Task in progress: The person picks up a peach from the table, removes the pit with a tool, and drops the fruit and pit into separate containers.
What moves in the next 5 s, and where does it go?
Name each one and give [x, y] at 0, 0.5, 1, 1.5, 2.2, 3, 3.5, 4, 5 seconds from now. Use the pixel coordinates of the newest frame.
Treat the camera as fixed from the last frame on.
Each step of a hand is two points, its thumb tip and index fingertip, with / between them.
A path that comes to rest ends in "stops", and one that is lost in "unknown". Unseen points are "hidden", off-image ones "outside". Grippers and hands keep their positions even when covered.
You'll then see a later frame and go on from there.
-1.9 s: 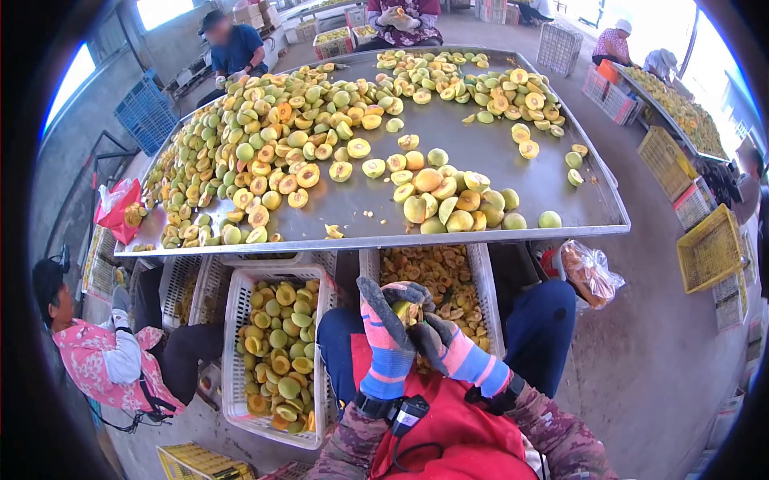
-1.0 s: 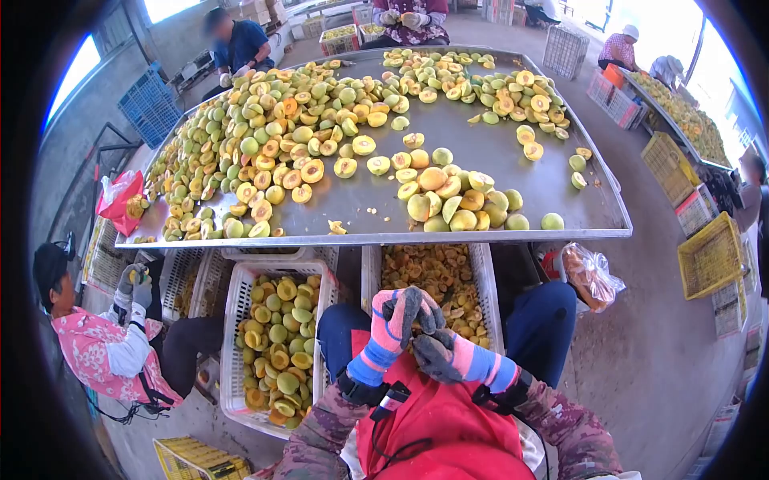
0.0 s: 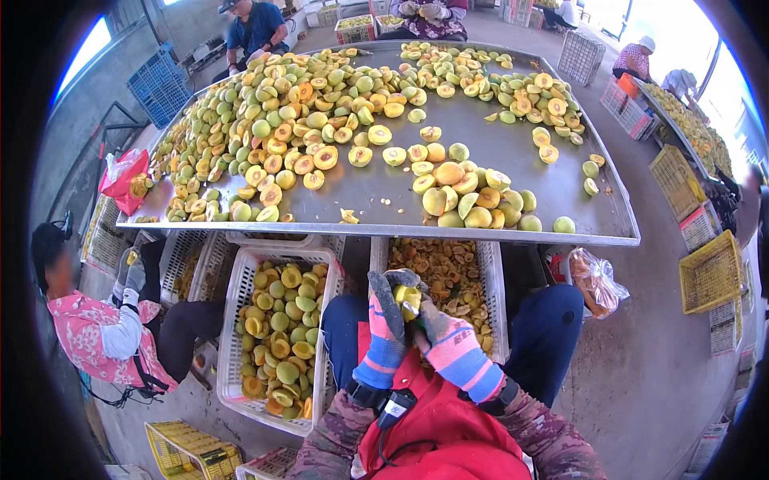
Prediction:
metal pitting tool with green handle: [412, 307] [415, 323] [453, 305] [471, 295] hidden hidden [432, 343] [434, 319] [458, 313]
yellow-orange peach half: [435, 202] [435, 202] [435, 202] [412, 229] [449, 305] [450, 336] [420, 312] [412, 319] hidden
left hand: [372, 275]/[409, 283] [339, 276]/[391, 282] [411, 218]/[402, 189] [415, 232]/[407, 211] [439, 295]/[456, 285] [451, 308]/[459, 308] [389, 280]/[413, 293] [408, 320]/[397, 294] [432, 214]/[422, 191]
right hand: [415, 331]/[420, 309] [410, 340]/[406, 322] [455, 320]/[458, 311] [469, 323]/[467, 312] [451, 322]/[450, 313] [451, 364]/[441, 360] [448, 353]/[448, 376] [435, 330]/[442, 311] [454, 321]/[456, 311]

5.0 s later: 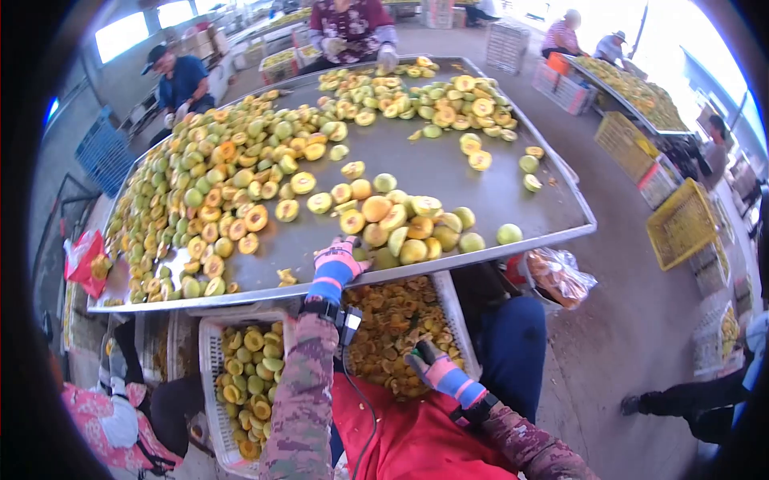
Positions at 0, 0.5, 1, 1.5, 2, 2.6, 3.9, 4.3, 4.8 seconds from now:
metal pitting tool with green handle: [415, 349] [381, 340] [378, 365] [375, 389] [372, 411] [373, 361] [381, 311] [345, 374] hidden
green-skinned peach half: [359, 254] [354, 328] [368, 368] [375, 387] [364, 365] [358, 378] hidden hidden hidden
yellow peach half: [352, 221] [352, 221] [352, 221] [352, 221] [352, 221] [352, 221] [352, 300] [320, 395] hidden
left hand: [363, 260]/[349, 237] [332, 309]/[357, 306] [327, 344]/[368, 348] [360, 356]/[388, 374] [329, 334]/[358, 343] [364, 384]/[352, 358] [361, 301]/[340, 275] [334, 381]/[330, 364] [327, 378]/[363, 386]
right hand: [411, 359]/[412, 347] [391, 357]/[394, 347] [390, 381]/[386, 371] [385, 404]/[381, 408] [394, 422]/[382, 420] [384, 379]/[388, 365] [395, 331]/[393, 318] [355, 393]/[360, 375] [368, 411]/[368, 403]

